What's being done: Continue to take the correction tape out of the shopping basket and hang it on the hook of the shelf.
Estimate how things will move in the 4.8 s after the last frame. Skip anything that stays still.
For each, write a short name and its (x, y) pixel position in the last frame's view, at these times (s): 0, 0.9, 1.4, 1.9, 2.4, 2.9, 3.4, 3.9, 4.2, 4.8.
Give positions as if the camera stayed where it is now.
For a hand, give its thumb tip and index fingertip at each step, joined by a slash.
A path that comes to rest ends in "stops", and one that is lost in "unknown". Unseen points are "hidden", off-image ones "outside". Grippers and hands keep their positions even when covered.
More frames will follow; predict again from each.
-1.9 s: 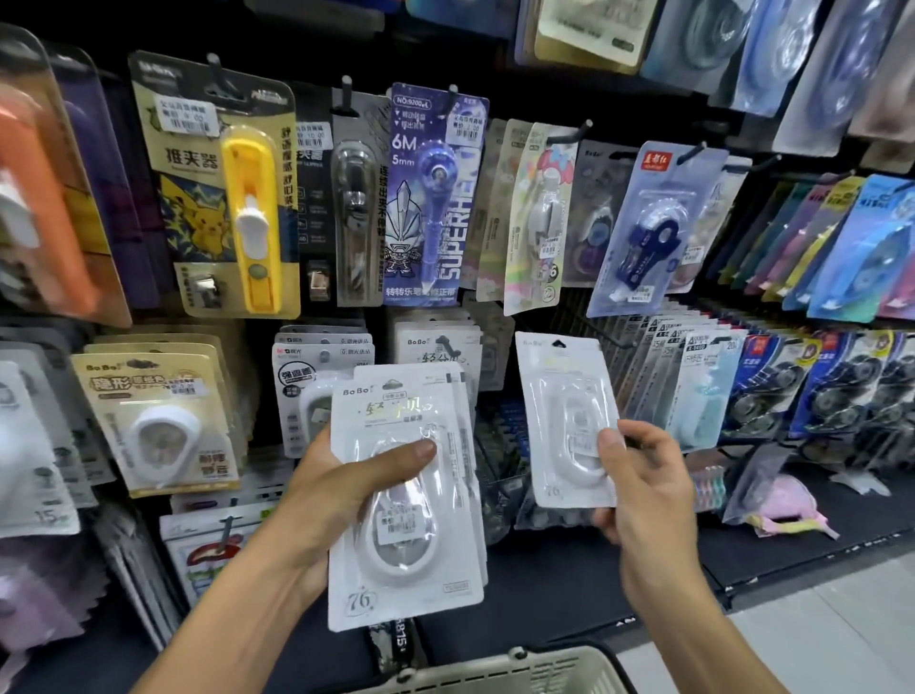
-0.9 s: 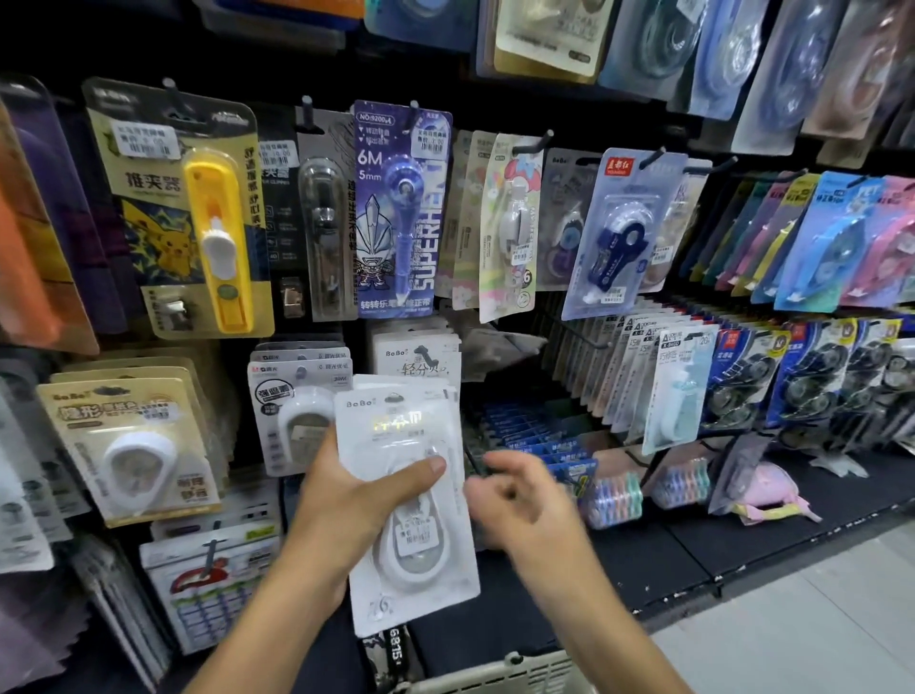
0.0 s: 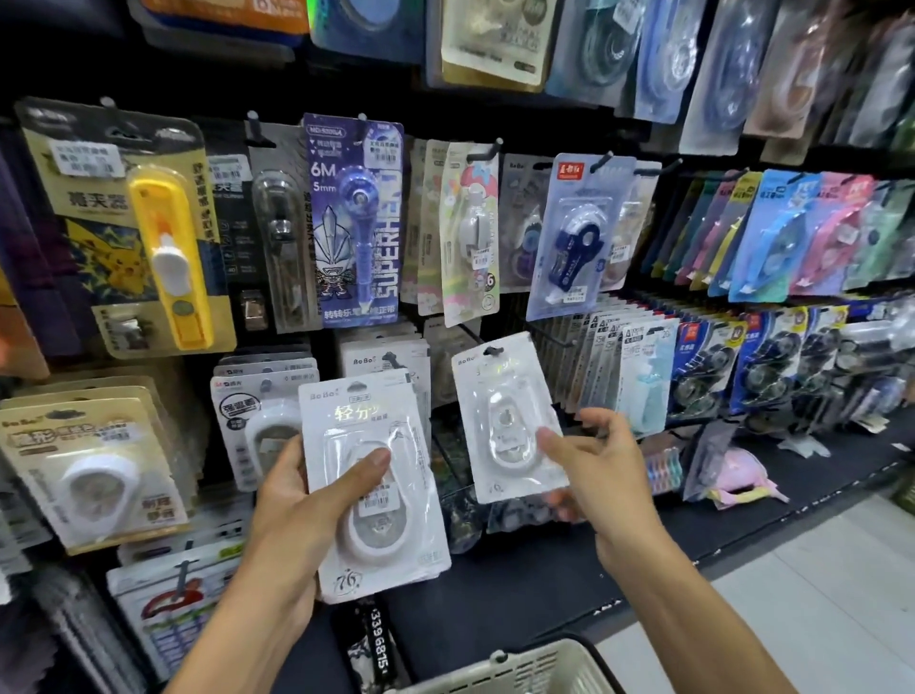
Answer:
white correction tape pack: (508, 418) (451, 356) hidden hidden hidden hidden hidden hidden hidden hidden
white correction tape pack: (372, 489) (517, 423) (496, 398) (455, 380) hidden hidden hidden hidden hidden hidden
white correction tape pack: hidden (396, 467) (386, 464) (508, 428) (459, 394) stops
left hand: (382, 470)/(357, 426) (386, 449)/(369, 408) (369, 450)/(361, 413) (378, 454)/(361, 405) (383, 561)/(379, 494) outside outside outside (476, 673)/(472, 680) (455, 627)/(479, 628)
right hand: (534, 430)/(558, 418) (549, 444)/(551, 430) (501, 442)/(522, 395) (531, 447)/(527, 424) (493, 524)/(489, 491) outside outside/(540, 690) outside (517, 684)/(519, 671) (512, 614)/(508, 606)

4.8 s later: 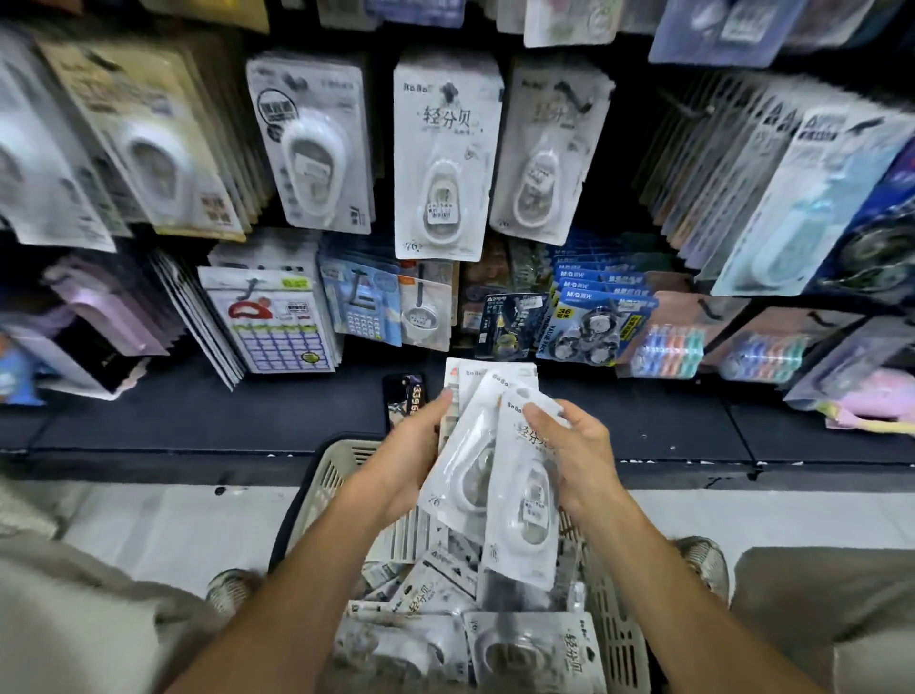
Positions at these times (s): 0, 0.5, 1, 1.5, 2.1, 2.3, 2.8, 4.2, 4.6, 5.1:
white correction tape pack: (526, 486) (525, 460) (487, 401) (579, 178) (589, 194) (594, 190) (566, 122) hidden hidden hidden
white correction tape pack: (466, 458) (465, 434) (423, 378) (428, 191) (413, 150) (424, 148) (434, 156) (572, 30) stops
white correction tape pack: hidden hidden hidden hidden hidden hidden hidden (439, 256) (468, 250) (584, 242)
light blue correction tape pack: hidden hidden hidden hidden hidden hidden hidden hidden (395, 206) (417, 179)
left hand: (458, 400)/(484, 413) (484, 399)/(494, 419) (473, 381)/(472, 380) (459, 233)/(452, 210) (451, 189)/(442, 171) (457, 189)/(447, 167) (469, 198)/(458, 171) (471, 199)/(446, 164) (479, 205)/(464, 168) (419, 158)/(424, 150)
right hand: (520, 413)/(519, 407) (526, 381)/(529, 382) (484, 403)/(499, 368) (591, 181)/(609, 154) (600, 192)/(609, 198) (615, 188)/(627, 188) (489, 229)/(512, 188) (551, 218)/(587, 162) (485, 231)/(546, 172) (608, 205)/(617, 183)

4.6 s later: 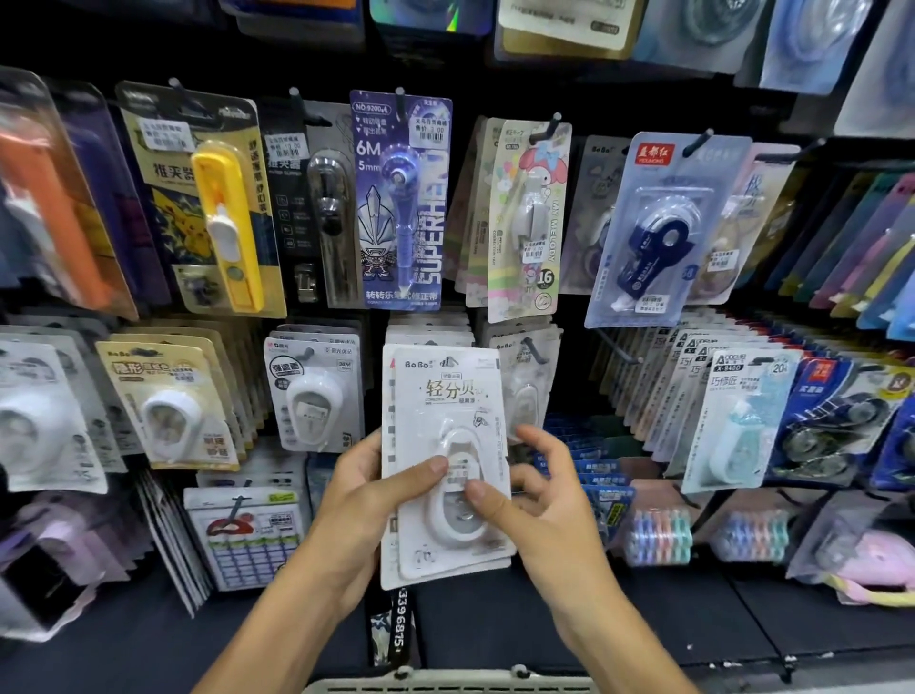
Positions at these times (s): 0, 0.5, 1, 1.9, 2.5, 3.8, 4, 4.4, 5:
white correction tape pack: (452, 461) (557, 446) (514, 396) stops
light blue correction tape pack: (389, 472) (407, 441) (416, 448) (647, 437) hidden hidden hidden hidden hidden
left hand: (463, 471)/(447, 431) (409, 429)/(413, 413) (409, 419)/(431, 415) (450, 479)/(441, 404) outside outside outside/(446, 685) outside/(462, 607) outside/(465, 645)
right hand: (469, 489)/(516, 422) (573, 451)/(577, 434) (498, 483)/(520, 420) (661, 435)/(690, 419) outside outside (465, 691)/outside (525, 584)/(529, 619) (509, 591)/(525, 616)

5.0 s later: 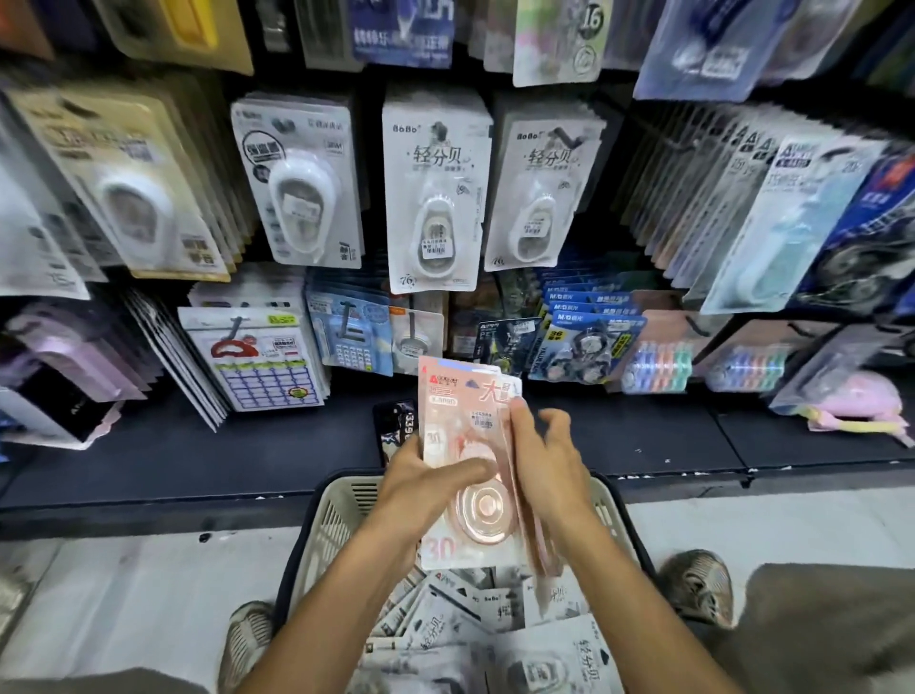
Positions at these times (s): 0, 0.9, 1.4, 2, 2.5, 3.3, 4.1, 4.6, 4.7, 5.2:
pink correction tape pack: (532, 515) (545, 343) (692, 262) (663, 127) hidden hidden hidden hidden hidden hidden
pink correction tape pack: (469, 469) (490, 381) (529, 187) (560, 193) (663, 183) (743, 205) (732, 215) (674, 58) stops
purple correction tape pack: hidden hidden (604, 265) (570, 240) (543, 220) (506, 220) (526, 255) (566, 243) (611, 219) (755, 160)
pink correction tape pack: hidden hidden hidden hidden (477, 157) (413, 194) (442, 218) (473, 222) (473, 233) (479, 240)
left hand: (498, 475)/(471, 442) (537, 376)/(493, 334) (533, 248)/(496, 200) (565, 254)/(515, 201) (540, 267)/(511, 206) (477, 228)/(460, 179) (500, 266)/(487, 213) (540, 260)/(511, 208) (510, 242)/(496, 205) (493, 225)/(488, 185)
right hand: (516, 398)/(527, 424) (584, 402)/(589, 345) (721, 303)/(746, 266) (602, 297)/(630, 252) (652, 268)/(649, 280) (762, 254)/(763, 266) (747, 264)/(761, 256) (549, 307)/(563, 281) (591, 285)/(593, 272) (746, 201)/(737, 241)

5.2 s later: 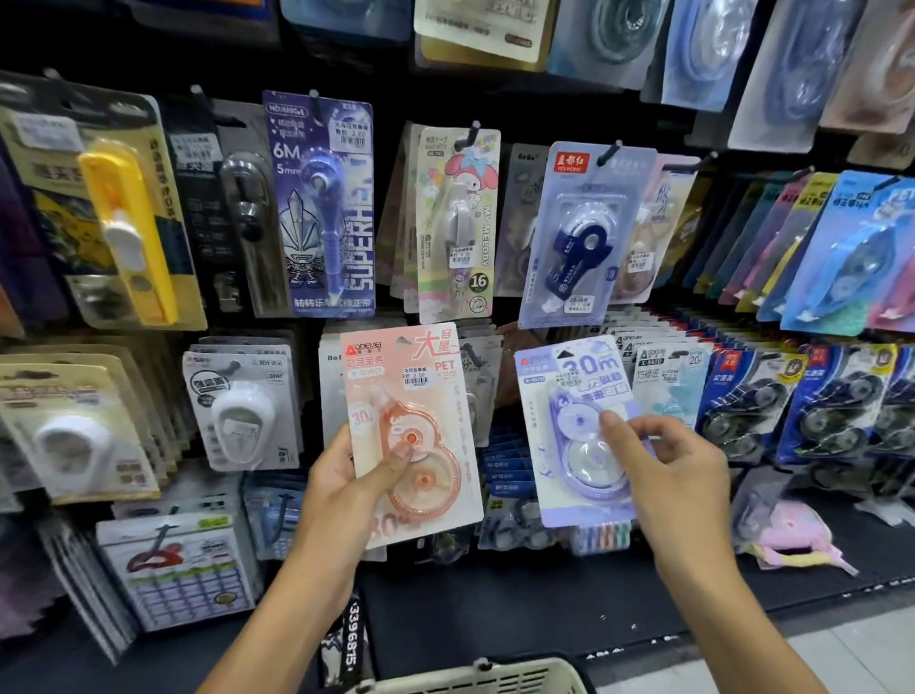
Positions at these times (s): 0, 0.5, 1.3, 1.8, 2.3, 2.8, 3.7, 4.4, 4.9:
purple correction tape pack: (583, 432) (591, 423) (517, 384) (517, 384) hidden hidden hidden hidden hidden
pink correction tape pack: (412, 432) (408, 431) (412, 433) (570, 421) (522, 383) stops
left hand: (411, 448)/(406, 413) (404, 448)/(402, 414) (408, 441)/(404, 408) (417, 455)/(403, 402) (400, 482)/(388, 402) outside outside outside/(478, 690) outside
right hand: (611, 415)/(616, 442) (632, 413)/(619, 437) (550, 456)/(575, 407) (580, 459)/(599, 424) (570, 465)/(588, 418) outside outside outside outside

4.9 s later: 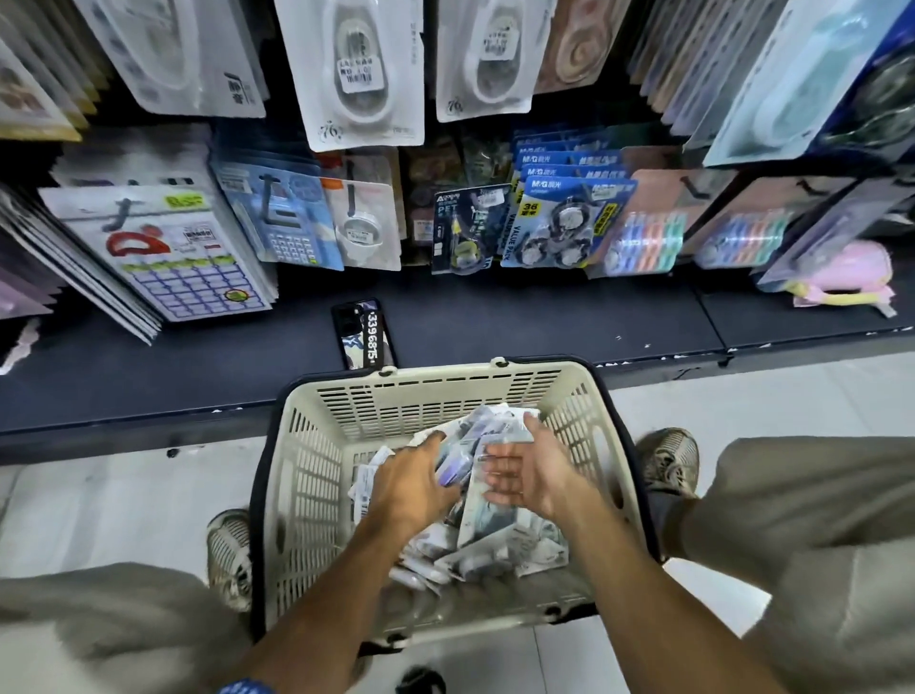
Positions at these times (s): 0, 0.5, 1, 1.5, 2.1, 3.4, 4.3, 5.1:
pale blue 30m correction tape pack: (493, 486) (506, 490) (497, 498) (567, 321) (701, 50) outside outside hidden
light blue correction tape pack: hidden hidden (467, 452) (492, 264) (490, 60) outside outside outside
purple correction tape pack: (460, 451) (474, 464) (433, 427) (438, 244) (506, 299) (396, 37) (398, 9) (454, 30)
left hand: (463, 481)/(440, 433) (482, 502)/(453, 438) (467, 488)/(451, 435) (539, 321)/(484, 244) (529, 136)/(500, 100) (431, 7)/outside (454, 3)/outside (468, 16)/outside
right hand: (517, 426)/(491, 457) (509, 449)/(528, 445) (481, 497)/(506, 448) (544, 211)/(615, 203) (725, 92)/(746, 38) (756, 69)/(816, 18) (820, 84)/(845, 49) (480, 47)/outside

